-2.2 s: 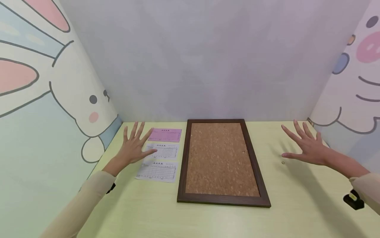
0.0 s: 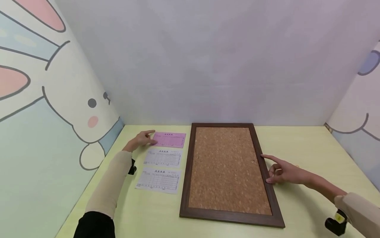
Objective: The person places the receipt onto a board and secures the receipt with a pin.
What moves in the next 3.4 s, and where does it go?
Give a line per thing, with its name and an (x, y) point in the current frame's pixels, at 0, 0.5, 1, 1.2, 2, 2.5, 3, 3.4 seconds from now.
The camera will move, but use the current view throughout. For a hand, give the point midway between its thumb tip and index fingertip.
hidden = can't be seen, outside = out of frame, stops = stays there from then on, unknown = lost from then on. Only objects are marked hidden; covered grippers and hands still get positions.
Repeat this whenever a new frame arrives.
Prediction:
pink receipt: (169, 139) (168, 138) (167, 138) (167, 138) (165, 129) (169, 123) (177, 121) (182, 119)
left hand: (153, 136) (153, 137) (151, 138) (149, 137) (147, 131) (150, 126) (157, 124) (162, 122)
right hand: (265, 169) (267, 169) (266, 169) (267, 169) (268, 168) (268, 149) (250, 137) (240, 122)

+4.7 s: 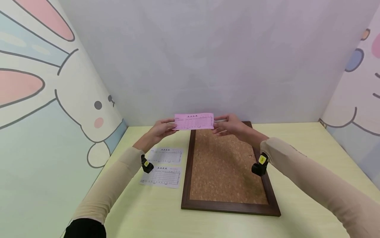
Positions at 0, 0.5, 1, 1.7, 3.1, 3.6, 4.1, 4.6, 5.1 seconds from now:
pink receipt: (194, 122) (201, 123) (213, 124) (218, 132) stops
left hand: (176, 123) (184, 124) (195, 124) (202, 131) (206, 135) stops
right hand: (213, 123) (220, 125) (232, 123) (236, 130) (256, 136) (274, 145) (288, 156) (296, 164) (293, 163)

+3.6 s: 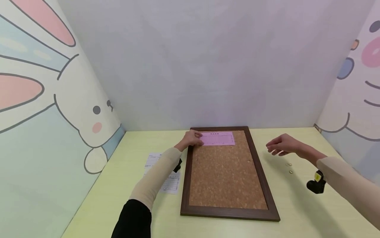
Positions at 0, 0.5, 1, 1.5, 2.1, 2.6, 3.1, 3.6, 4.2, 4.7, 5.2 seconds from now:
metal thumbtack: (287, 164) (287, 164) (287, 164) (286, 164) (264, 154) (269, 156) (269, 155) (266, 151) (262, 143) (249, 137) (234, 137)
right hand: (271, 149) (285, 159) (293, 168) (291, 167) (267, 156) (272, 158) (272, 158) (269, 152) (265, 145) (252, 139) (237, 138)

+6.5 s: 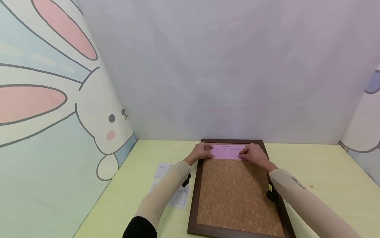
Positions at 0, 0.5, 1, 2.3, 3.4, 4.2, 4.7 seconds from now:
metal thumbtack: (239, 156) (236, 156) (235, 150) (225, 145) (225, 147) stops
right hand: (241, 157) (239, 157) (238, 152) (227, 145) (227, 151) (227, 150) (238, 154)

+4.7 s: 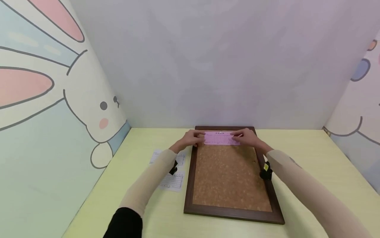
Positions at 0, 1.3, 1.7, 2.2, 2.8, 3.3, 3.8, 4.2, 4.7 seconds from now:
white receipt: (166, 157) (166, 157) (170, 156) (169, 156) (167, 151) (182, 144) (203, 143) (212, 147) (219, 149)
left hand: (205, 138) (156, 155) (157, 156) (155, 154) (149, 150) (161, 143) (181, 142) (190, 143) (196, 145)
right hand: (234, 137) (263, 157) (265, 156) (264, 156) (265, 153) (245, 151) (230, 149) (233, 149) (239, 148)

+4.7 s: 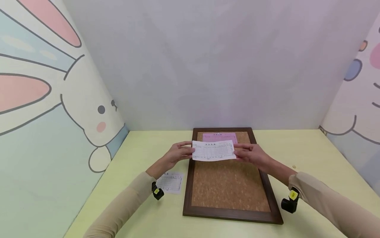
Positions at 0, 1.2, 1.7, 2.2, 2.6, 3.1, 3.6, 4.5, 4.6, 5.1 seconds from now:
white receipt: (214, 151) (223, 157) stops
metal thumbtack: (294, 166) (294, 166) (294, 166) (294, 166) (294, 166) (294, 166) (284, 170) (278, 168) (277, 166) (276, 166)
left hand: (194, 147) (203, 154) (206, 157) stops
right hand: (236, 150) (243, 157) (244, 161) (264, 164) (282, 163) (298, 174) (283, 172) (282, 170) stops

